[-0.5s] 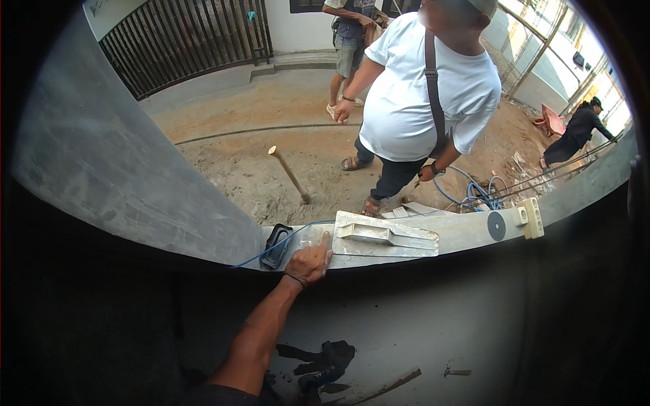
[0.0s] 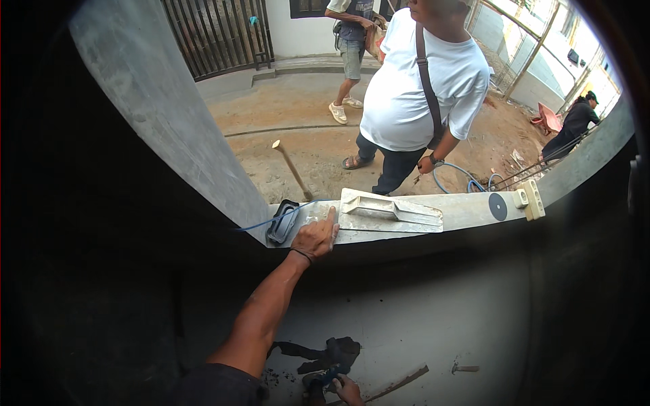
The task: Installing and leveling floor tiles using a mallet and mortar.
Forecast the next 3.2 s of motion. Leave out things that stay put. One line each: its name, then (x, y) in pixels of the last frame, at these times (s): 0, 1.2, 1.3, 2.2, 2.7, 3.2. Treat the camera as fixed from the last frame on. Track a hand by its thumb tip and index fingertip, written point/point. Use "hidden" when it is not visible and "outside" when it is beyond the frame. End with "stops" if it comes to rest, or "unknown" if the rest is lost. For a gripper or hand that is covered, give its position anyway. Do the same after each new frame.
grey cloth rag: (334, 354) (331, 354) (333, 353) (331, 337) (265, 303) (223, 284)
left hand: (336, 228)/(332, 208) (191, 368)/(194, 374) (191, 366)/(194, 373) (202, 348)/(196, 349) (206, 348)/(200, 347) (210, 348)/(205, 344)
right hand: (333, 381)/(338, 376) (333, 367)/(347, 362) (333, 364)/(350, 360) (326, 333)/(340, 327) (252, 310)/(252, 292) (203, 285)/(193, 274)

